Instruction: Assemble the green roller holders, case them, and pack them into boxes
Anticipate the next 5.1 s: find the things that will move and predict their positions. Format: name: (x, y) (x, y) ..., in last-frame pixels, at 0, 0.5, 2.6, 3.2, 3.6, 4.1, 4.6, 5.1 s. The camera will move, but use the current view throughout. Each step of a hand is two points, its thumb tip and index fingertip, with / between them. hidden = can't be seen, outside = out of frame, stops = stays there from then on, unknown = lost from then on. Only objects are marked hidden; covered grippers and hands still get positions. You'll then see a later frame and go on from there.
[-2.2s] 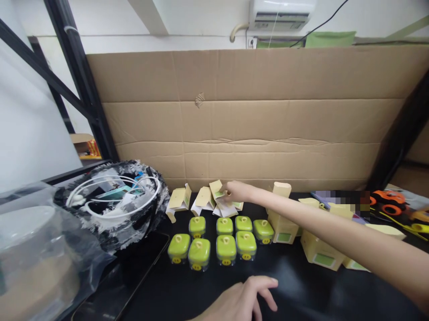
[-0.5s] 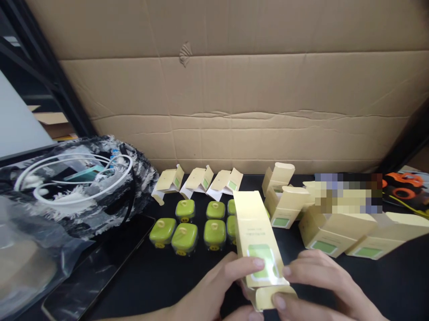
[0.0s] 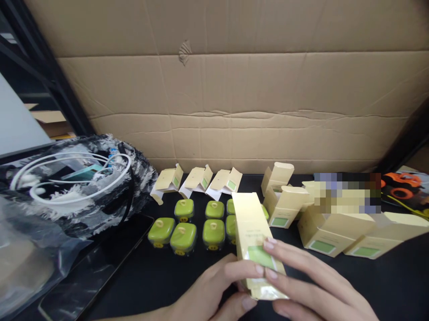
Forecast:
yellow carton with green label: (257, 248) (264, 252) (261, 174) stops
yellow carton with green label: (225, 183) (225, 183) (225, 183) (270, 300) (247, 244) (252, 244) (253, 239) (253, 238)
left hand: (251, 306)/(264, 274) (253, 306)/(265, 287) (255, 320)/(270, 290) (229, 315)/(239, 256) (233, 292)/(228, 241) (235, 295)/(243, 246) (249, 308)/(240, 238) (249, 301)/(236, 230)
right hand: (283, 303)/(266, 278) (298, 308)/(283, 261) (218, 180)/(213, 173) outside/(260, 270) outside/(251, 280) (280, 304)/(259, 283) (282, 294)/(260, 288) (277, 286)/(259, 295)

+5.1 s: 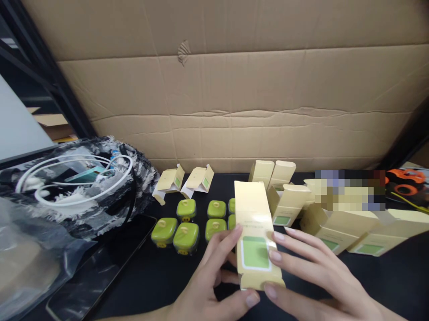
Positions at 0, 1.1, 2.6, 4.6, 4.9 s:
yellow carton with green label: (255, 237) (255, 244) (241, 170) stops
yellow carton with green label: (198, 180) (198, 180) (198, 180) (246, 234) (241, 235)
left hand: (253, 299)/(239, 229) (252, 301)/(251, 259) outside (227, 259)/(223, 210) (221, 264)/(235, 237)
right hand: (280, 284)/(263, 293) (287, 301)/(273, 295) (193, 185)/(186, 178) unknown

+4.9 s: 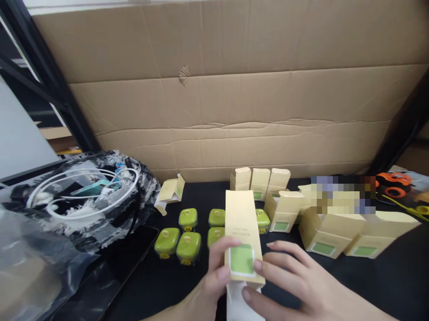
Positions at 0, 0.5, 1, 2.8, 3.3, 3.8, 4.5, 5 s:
yellow carton with green label: (243, 243) (248, 247) (250, 245) (225, 185) stops
yellow carton with green label: (170, 192) (170, 192) (170, 192) (170, 192) (172, 192) (245, 212) (240, 244) (246, 257)
left hand: (225, 270)/(236, 243) (242, 303)/(243, 252) (256, 308)/(248, 250) unknown
right hand: (263, 297)/(241, 293) (280, 293)/(264, 293) (279, 288)/(263, 292) (190, 179)/(183, 165) (161, 198)/(160, 190) (254, 219)/(246, 201) outside/(251, 307) (281, 301)/(255, 296)

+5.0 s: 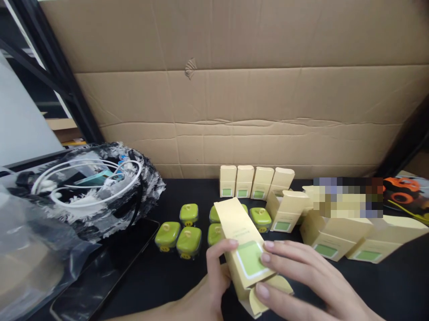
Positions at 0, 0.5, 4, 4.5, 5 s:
yellow carton with green label: (247, 254) (248, 252) (261, 275) (261, 277) (271, 301)
left hand: outside/(237, 246) (255, 316)/(240, 244) (256, 305)/(246, 258) (259, 300)/(247, 258) (264, 312)/(256, 282)
right hand: (281, 299)/(255, 292) (277, 295)/(261, 278) unknown

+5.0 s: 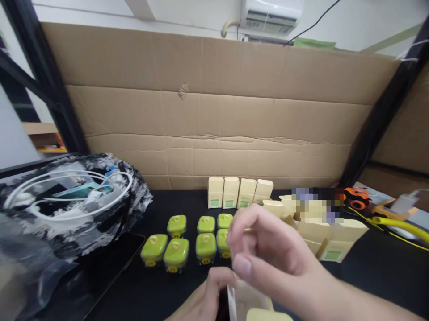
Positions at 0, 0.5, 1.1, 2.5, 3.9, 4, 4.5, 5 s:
yellow carton with green label: (253, 305) (256, 311) (257, 314) (248, 290) (246, 287) (247, 286) (244, 280) (189, 190)
green-lidded roller case: (224, 243) (227, 244) (247, 237) (248, 278) hidden hidden hidden hidden
left hand: (248, 317)/(241, 290) outside/(241, 297) outside/(241, 282) outside/(243, 259) (240, 315)/(238, 256) (241, 314)/(239, 257) (242, 306)/(246, 250) (194, 184)/(193, 179)
right hand: (232, 255)/(221, 253) (233, 255)/(227, 246) (248, 247)/(253, 235) (259, 289)/(246, 263) (242, 255)/(241, 263) (242, 254)/(240, 259) (252, 241)/(239, 248) (248, 245)/(237, 251)

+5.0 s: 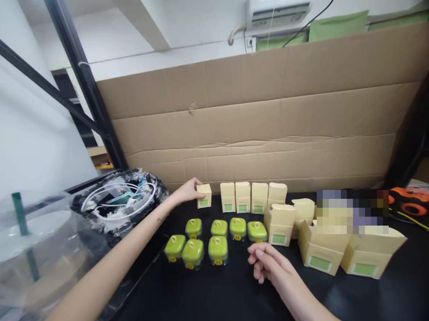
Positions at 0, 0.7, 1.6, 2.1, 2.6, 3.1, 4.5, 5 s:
yellow carton with green label: (228, 197) (228, 197) (255, 283) (252, 291) (260, 302) (259, 297) (258, 290) (259, 292)
green-lidded roller case: (257, 232) (257, 232) (257, 232) (257, 232) (256, 231) (259, 232) (265, 293) hidden
left hand: (207, 189)/(207, 185) (224, 190)/(223, 184) outside/(240, 272) outside/(239, 274) outside/(247, 274) outside/(242, 272) outside/(246, 272) outside/(250, 281)
right hand: (256, 248)/(248, 254) (253, 248)/(248, 253) (265, 278)/(275, 287) (273, 299)/(282, 311) (259, 234)/(255, 226) (259, 241)/(250, 225) (274, 307)/(258, 266) outside/(267, 294)

